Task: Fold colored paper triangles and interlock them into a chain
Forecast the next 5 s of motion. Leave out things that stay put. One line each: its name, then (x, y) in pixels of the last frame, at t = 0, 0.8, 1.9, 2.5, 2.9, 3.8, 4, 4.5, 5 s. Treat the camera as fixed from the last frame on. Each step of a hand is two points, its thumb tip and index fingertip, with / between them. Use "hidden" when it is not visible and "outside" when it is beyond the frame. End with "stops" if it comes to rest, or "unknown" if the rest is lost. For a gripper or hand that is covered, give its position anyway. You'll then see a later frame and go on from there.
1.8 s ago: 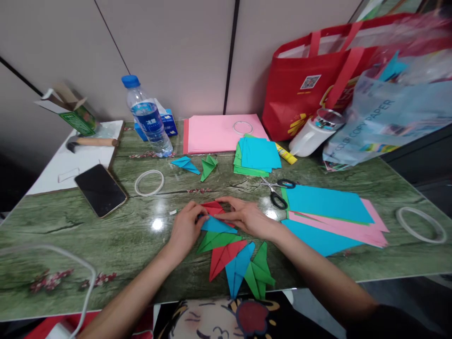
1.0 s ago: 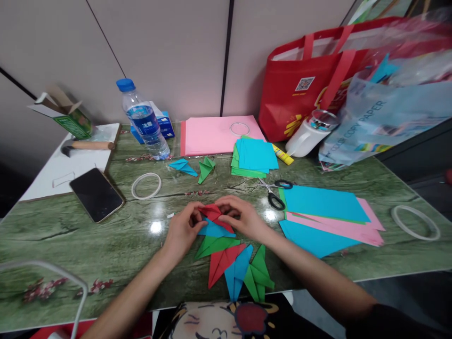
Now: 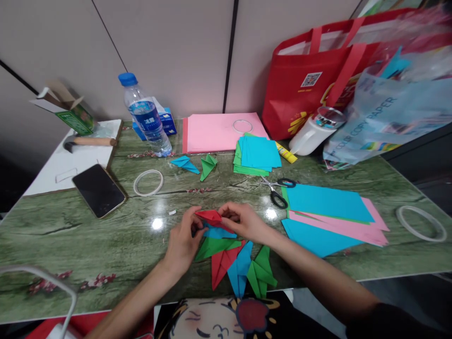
chain of red, blue and green folded paper triangles: (229, 251) (228, 251) (227, 252) (226, 253) (226, 252) (204, 230) (207, 231) stops
left hand: (202, 228)/(200, 209) (202, 221)/(198, 227) (202, 224)/(203, 223) (201, 224)/(201, 225) (210, 227)/(211, 226) (209, 199)/(211, 198) (209, 216)/(213, 205) stops
right hand: (219, 222)/(219, 221) (222, 224)/(221, 222) (220, 225)/(215, 216) (221, 226)/(218, 218) (222, 225)/(220, 218) (225, 204)/(223, 199) (226, 208)/(223, 194) (223, 214)/(212, 198) (223, 215)/(215, 192)

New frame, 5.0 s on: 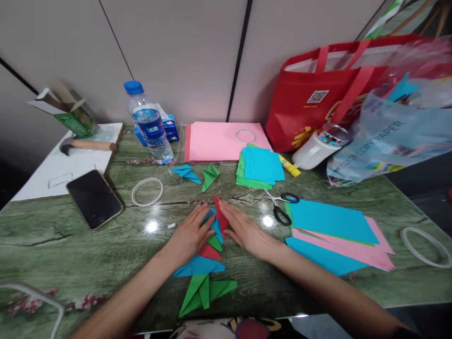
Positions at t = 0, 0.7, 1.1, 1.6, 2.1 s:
chain of red, blue and green folded paper triangles: (210, 249) (210, 248) (209, 249) (204, 231) (203, 228)
left hand: (213, 231)/(217, 217) (213, 230)/(217, 216) (207, 264)/(207, 235) (196, 255)/(204, 218) (176, 260)/(204, 242)
right hand: (225, 230)/(219, 207) (225, 228)/(218, 207) (221, 240)/(211, 223) (225, 237)/(221, 217) (223, 235)/(220, 218)

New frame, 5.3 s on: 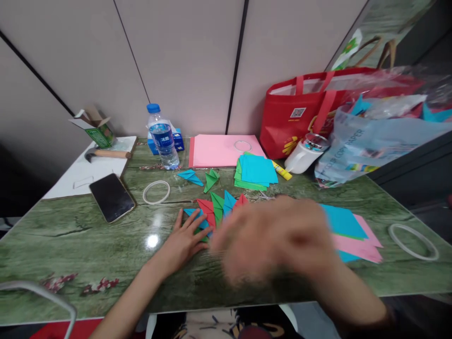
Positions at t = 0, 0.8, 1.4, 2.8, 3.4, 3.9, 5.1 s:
chain of red, blue and green folded paper triangles: (211, 210) (212, 210) (216, 221) (219, 221) stops
left hand: (204, 243)/(212, 229) (195, 205)/(182, 190) (198, 206)/(193, 192) (199, 217)/(204, 211) (193, 215)/(199, 210) (196, 214)/(198, 212) (195, 213)/(203, 215)

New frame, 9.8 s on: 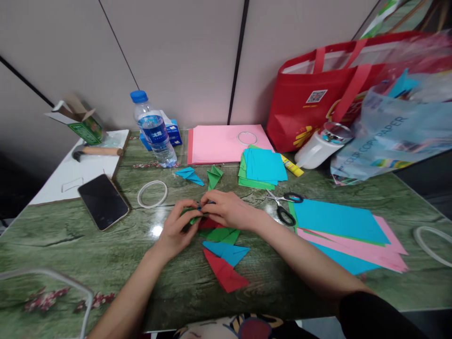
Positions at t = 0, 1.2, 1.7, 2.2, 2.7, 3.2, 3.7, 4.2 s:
chain of red, blue and green folded paper triangles: (219, 236) (213, 243) (213, 246) (211, 243) (214, 242) (219, 238) (221, 233) (219, 233)
left hand: (197, 220)/(202, 215) (194, 215)/(198, 211) (196, 214)/(197, 210) (193, 210)/(193, 206) (199, 215)/(191, 209) (201, 218)/(194, 209) (200, 218)/(197, 210) (192, 220)/(201, 217)
right hand: (206, 215)/(202, 215) (200, 218)/(199, 213) (202, 215)/(200, 214) (206, 223)/(200, 192) (203, 220)/(201, 205) (206, 217)/(205, 199) (221, 223)/(217, 199) (215, 218)/(206, 204)

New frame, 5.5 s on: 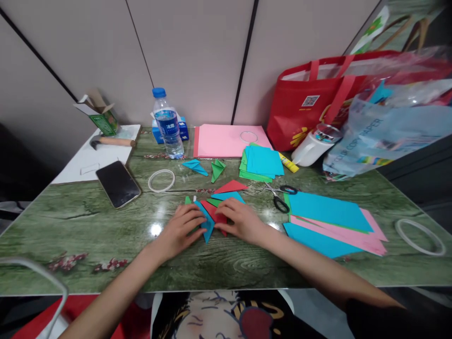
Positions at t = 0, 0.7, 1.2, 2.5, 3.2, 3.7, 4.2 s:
left hand: (203, 232)/(211, 223) (175, 224)/(193, 213) (185, 226)/(203, 219) (180, 214)/(200, 210) (177, 211)/(179, 208) (200, 233)/(212, 218) (203, 230)/(212, 217)
right hand: (216, 227)/(215, 219) (250, 209)/(225, 201) (246, 192)/(227, 188) (247, 186)/(237, 186) (248, 192)/(245, 191) (241, 229)/(227, 215) (238, 230)/(222, 218)

